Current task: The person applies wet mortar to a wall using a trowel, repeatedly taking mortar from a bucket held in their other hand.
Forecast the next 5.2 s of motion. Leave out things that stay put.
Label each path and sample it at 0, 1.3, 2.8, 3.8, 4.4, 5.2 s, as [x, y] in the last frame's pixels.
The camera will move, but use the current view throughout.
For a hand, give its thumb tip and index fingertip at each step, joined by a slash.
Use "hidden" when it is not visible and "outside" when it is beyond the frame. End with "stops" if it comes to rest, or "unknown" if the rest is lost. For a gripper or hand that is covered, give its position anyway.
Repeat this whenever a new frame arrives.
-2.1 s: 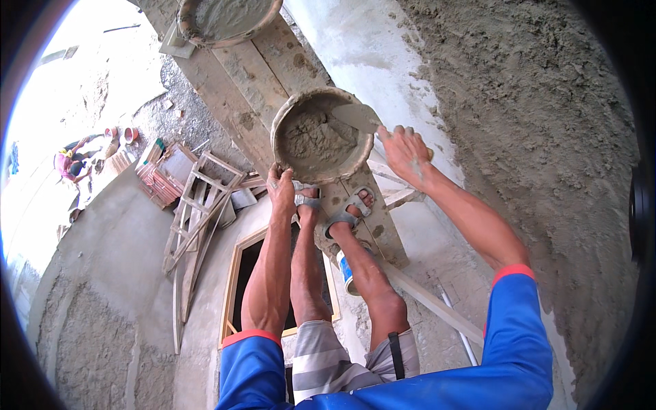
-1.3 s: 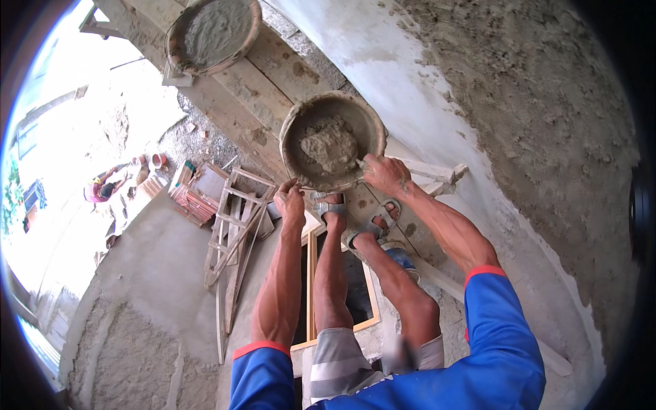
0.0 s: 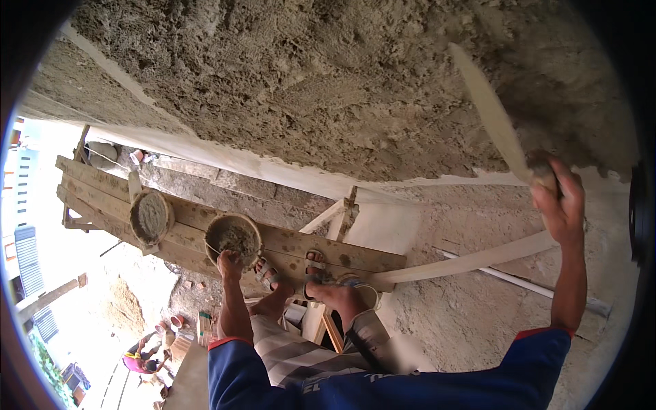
metal trowel with wooden handle: [494, 118] [307, 235] [289, 257] [312, 161] [410, 157] outside
mortar-caked bucket with wire handle: [233, 242] [281, 247] [276, 247] [280, 246] [283, 249] [276, 254]
left hand: [225, 249]/[229, 251] [286, 263]/[290, 267] [248, 265]/[246, 263] [270, 252]/[271, 249] [274, 251]/[273, 248] [225, 308]/[222, 305]
right hand: [523, 188]/[519, 169] [326, 244]/[329, 241] [339, 264]/[333, 245] [341, 184]/[344, 172] [446, 189]/[452, 172] outside

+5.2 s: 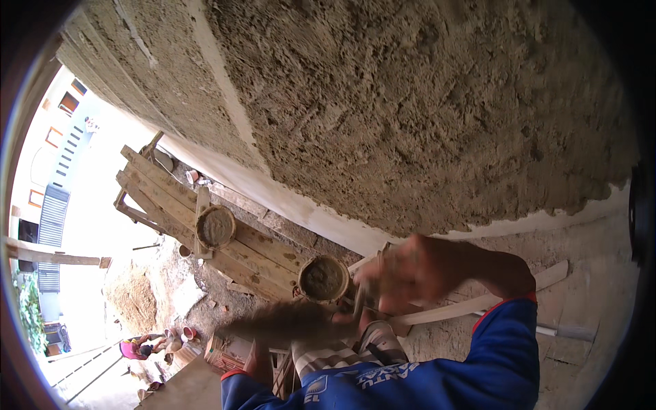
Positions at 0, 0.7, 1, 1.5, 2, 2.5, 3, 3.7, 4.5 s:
metal trowel with wooden handle: [292, 324] [354, 299] [340, 265] [336, 291] [331, 282] [363, 274] [434, 226] [341, 273] [327, 287]
left hand: [266, 313]/[264, 311] [300, 308]/[299, 307] [304, 289]/[300, 285] [307, 284]/[306, 284] [300, 283]/[298, 281] [288, 292]/[283, 286] [293, 278]/[289, 273] [341, 318]/[338, 314] [343, 304]/[340, 302]
right hand: [390, 292]/[371, 271] [371, 303]/[373, 296] [352, 272]/[354, 272] [345, 298]/[345, 293] [345, 292]/[345, 286] [386, 288]/[388, 278] [463, 256]/[462, 248] [354, 286]/[354, 282] [346, 295]/[344, 290]

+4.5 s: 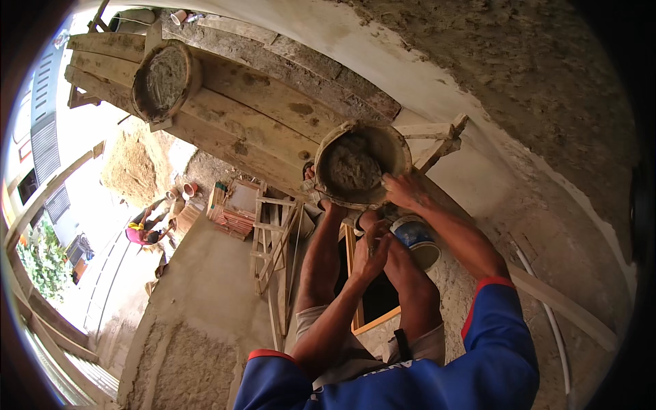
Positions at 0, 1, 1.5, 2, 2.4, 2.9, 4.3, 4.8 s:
metal trowel with wooden handle: [359, 170] [519, 291] hidden [593, 196] hidden hidden [402, 159] [359, 161]
left hand: [391, 236]/[383, 223] [365, 229]/[361, 216] [270, 224]/[266, 210] [260, 263]/[258, 246] [221, 298]/[220, 284] [242, 297]/[240, 276] [315, 184]/[310, 173] [319, 160]/[319, 150]
right hand: [389, 191]/[386, 179] [548, 332]/[568, 309] unknown

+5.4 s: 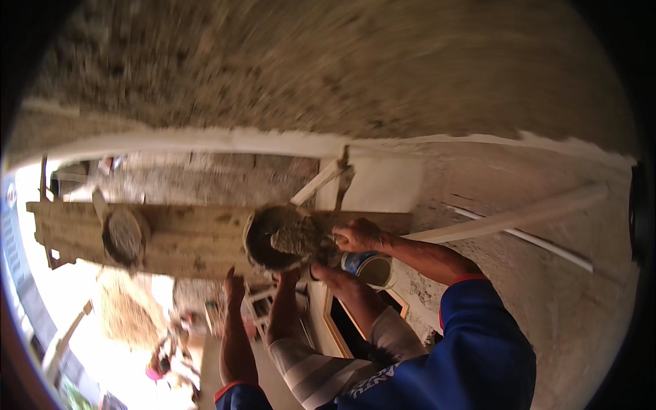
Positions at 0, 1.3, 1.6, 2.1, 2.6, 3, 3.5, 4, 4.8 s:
metal trowel with wooden handle: [301, 239] [459, 188] [482, 158] [566, 200] [628, 194] [504, 212] [478, 155] [488, 282] [467, 236]
left hand: [241, 273]/[235, 261] [185, 291]/[179, 274] [176, 326]/[167, 308] [193, 322]/[183, 303] [198, 320]/[191, 300] [192, 345]/[182, 327] [184, 377]/[174, 361] [192, 363]/[182, 346] [210, 351]/[196, 331]
right hand: [344, 244]/[338, 231] [486, 219]/[481, 202] [504, 188]/[499, 171] [569, 238]/[574, 217] [619, 243]/[623, 228] [518, 242]/[519, 225] [498, 187]/[494, 168] [514, 278]/[510, 257] [496, 267]/[497, 248]

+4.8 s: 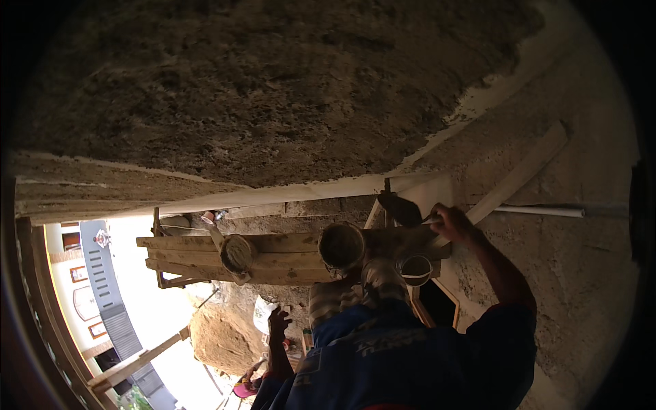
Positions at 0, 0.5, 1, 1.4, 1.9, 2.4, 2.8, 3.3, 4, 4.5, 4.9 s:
metal trowel with wooden handle: [402, 210] [376, 257] [341, 235] [332, 243] [335, 225] [333, 245] [331, 239] [346, 230] [435, 94] [383, 214] [387, 240]
mortar-caked bucket with wire handle: [341, 246] [341, 246] [341, 247] [330, 246] [325, 242] [316, 244] [322, 234] [344, 230] [334, 249] [360, 235] [374, 233]
left hand: [286, 315]/[280, 305] [346, 277]/[346, 273] [369, 257]/[368, 258] [349, 262]/[344, 262] [335, 260]/[331, 258] [319, 267]/[315, 261] [317, 266]/[318, 262] [331, 266]/[330, 260] [324, 277]/[321, 274] [339, 265]/[332, 253] [348, 253]/[344, 246]
right hand: [435, 225]/[436, 214] [386, 254]/[387, 243] [349, 239]/[351, 237] [349, 245]/[343, 241] [352, 223]/[350, 218] [349, 246]/[347, 241] [356, 240]/[356, 230] [394, 235]/[390, 220] [501, 156]/[499, 128] [442, 209]/[439, 205] [408, 256]/[403, 246]

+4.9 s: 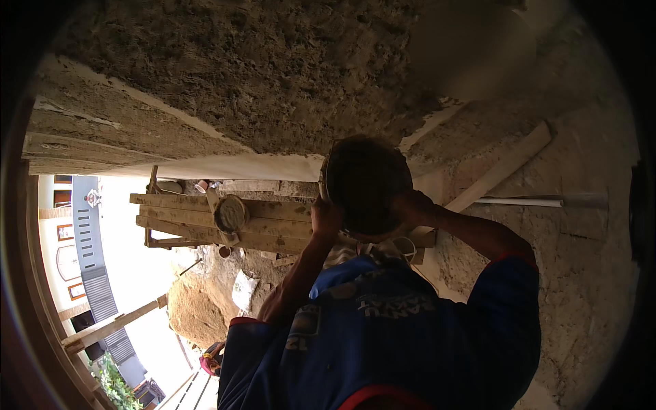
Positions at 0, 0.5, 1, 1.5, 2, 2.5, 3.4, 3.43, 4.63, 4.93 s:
metal trowel with wooden handle: [377, 197] [374, 197] [380, 205] [475, 77] [399, 169] [366, 204] [312, 182] [333, 150] [308, 188] [315, 214]
mortar-caked bucket with wire handle: [366, 188] [360, 188] [360, 187] [360, 194] [372, 181] [345, 180] [293, 218] [297, 215] [287, 199] [288, 203]
left hand: [341, 204]/[337, 199] [336, 209]/[334, 206] [333, 207]/[332, 205] [333, 213]/[334, 214] [344, 203]/[342, 195] [322, 211]/[320, 206] [285, 246]/[282, 241] [287, 247]/[285, 242] [273, 228]/[267, 221] [272, 231]/[261, 222]
right hand: [396, 213]/[392, 204] [405, 207]/[404, 196] [455, 212]/[444, 187] [526, 120]/[521, 92] [428, 184]/[428, 176] [387, 207]/[384, 196] [371, 160]/[361, 148] [376, 136]/[370, 127] [335, 187]/[332, 183] [324, 220]/[321, 209]

